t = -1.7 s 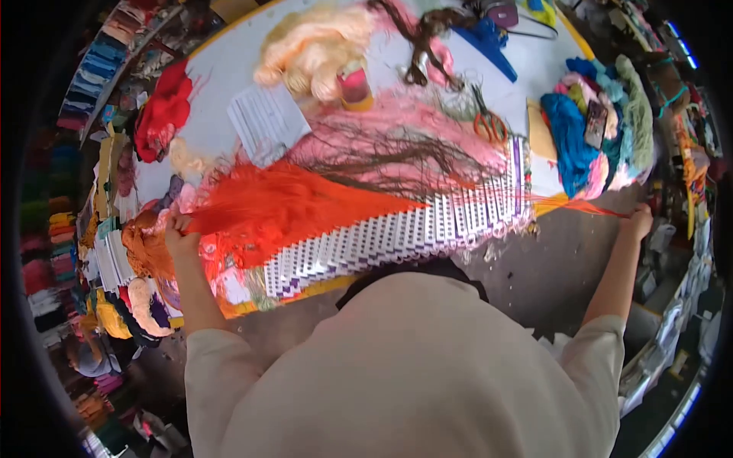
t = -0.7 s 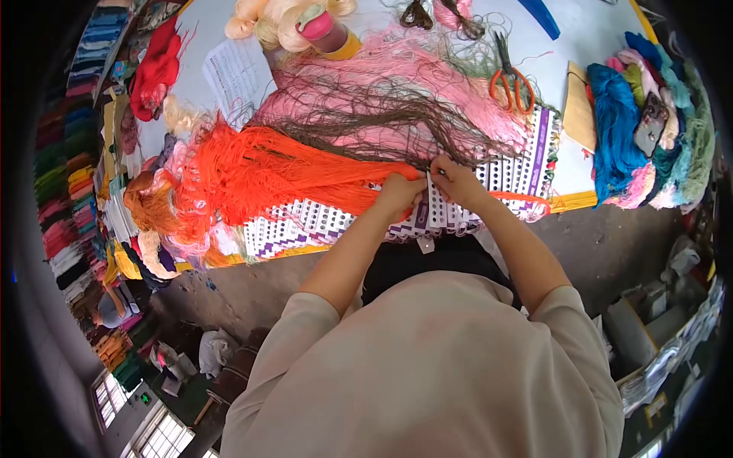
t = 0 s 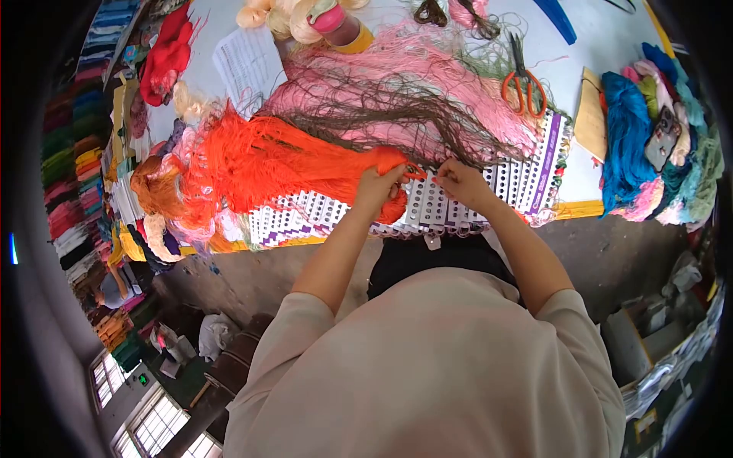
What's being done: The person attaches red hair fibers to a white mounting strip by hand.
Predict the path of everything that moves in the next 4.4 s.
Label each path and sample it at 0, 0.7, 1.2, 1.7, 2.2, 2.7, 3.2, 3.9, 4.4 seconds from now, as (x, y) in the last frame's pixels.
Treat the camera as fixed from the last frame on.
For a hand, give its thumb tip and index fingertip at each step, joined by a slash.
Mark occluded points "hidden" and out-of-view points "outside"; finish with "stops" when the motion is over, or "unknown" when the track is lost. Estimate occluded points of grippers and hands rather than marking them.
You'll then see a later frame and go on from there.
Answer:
orange-red thread bundle: (332, 169) (321, 168) (242, 185) (203, 238) (185, 255) (185, 246) (190, 255) (241, 279) (209, 285)
thin orange-red thread strand: (421, 175) (421, 177) (349, 181) hidden hidden hidden hidden hidden hidden
left hand: (403, 170)/(404, 176) (396, 170)/(398, 181) (257, 171)/(276, 172) (230, 229)/(272, 189) (193, 237)/(233, 225) (195, 242)/(231, 220) (225, 248)/(232, 238) (321, 269)/(326, 251) (231, 283)/(249, 263)
right hand: (440, 182)/(443, 179) (436, 192)/(442, 178) (429, 192)/(440, 182) (268, 240)/(265, 221) (247, 233)/(252, 233) (230, 245)/(234, 245) (249, 247)/(242, 222) (338, 261)/(332, 256) (324, 257)/(341, 263)

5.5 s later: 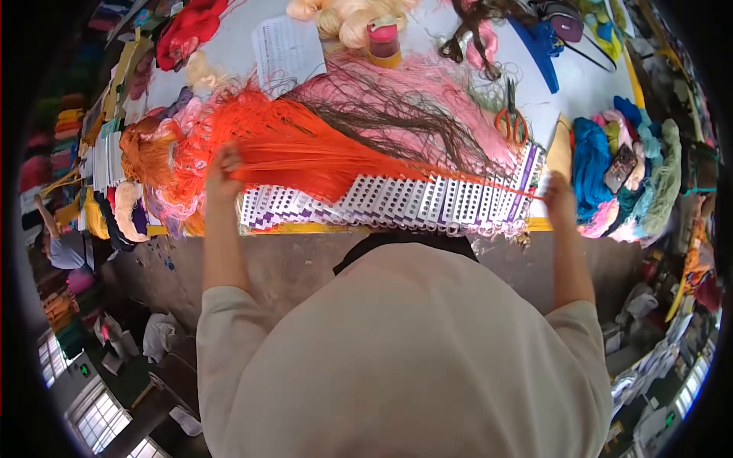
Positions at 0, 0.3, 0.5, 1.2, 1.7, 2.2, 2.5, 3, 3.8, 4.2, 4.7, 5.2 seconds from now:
orange-red thread bundle: (292, 163) (276, 150) (343, 161) (303, 120) (363, 154) (370, 154) (355, 148) (382, 154) (320, 129) (350, 147) (346, 159) (333, 155)
thin orange-red thread strand: (475, 180) (565, 210) (530, 193) (560, 226) (513, 197) (514, 197) (508, 198) (514, 198) (409, 163) hidden hidden hidden
left hand: (217, 146)/(225, 144) (241, 154)/(255, 143) (409, 170)/(416, 178) (304, 133)/(316, 123) (442, 182)/(440, 190) (438, 185)/(436, 191) (420, 169)/(422, 179) (452, 184)/(458, 183) (319, 126)/(327, 132) (417, 122)/(448, 121) (434, 143)/(456, 139) (412, 130)/(443, 136)
right hand: (551, 180)/(553, 176) (603, 203)/(602, 200) (481, 180)/(479, 175) (604, 216)/(599, 212) (453, 178)/(453, 177) (453, 182)/(456, 180) (452, 185)/(453, 179) (451, 183)/(451, 181) (449, 192)/(455, 180) (459, 154)/(456, 145) (450, 167)/(446, 164) (440, 159)/(437, 158)

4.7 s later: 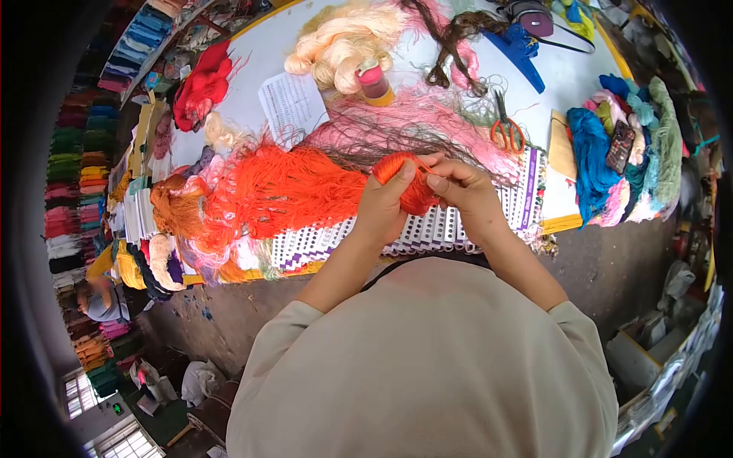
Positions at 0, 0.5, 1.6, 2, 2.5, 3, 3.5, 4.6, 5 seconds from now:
orange-red thread bundle: (344, 189) (333, 188) (338, 187) (342, 187) (361, 172) (321, 165) (390, 185) (384, 180) (393, 186)
thin orange-red thread strand: hidden hidden hidden (431, 163) (486, 161) (564, 195) (528, 202) stops
left hand: (411, 162)/(433, 156) (391, 155)/(421, 155) (395, 158)/(424, 151) (410, 166)/(425, 156) (315, 151)/(316, 154) (323, 173)/(334, 163) (460, 202)/(460, 209) (451, 192)/(451, 198) (469, 210)/(471, 211)
right hand: (432, 180)/(429, 179) (423, 176)/(422, 176) (421, 177)/(421, 176) (433, 172)/(430, 173) (561, 149)/(551, 150) (598, 183)/(595, 180) (470, 198)/(471, 196) (467, 201)/(468, 197) (467, 205)/(465, 199)

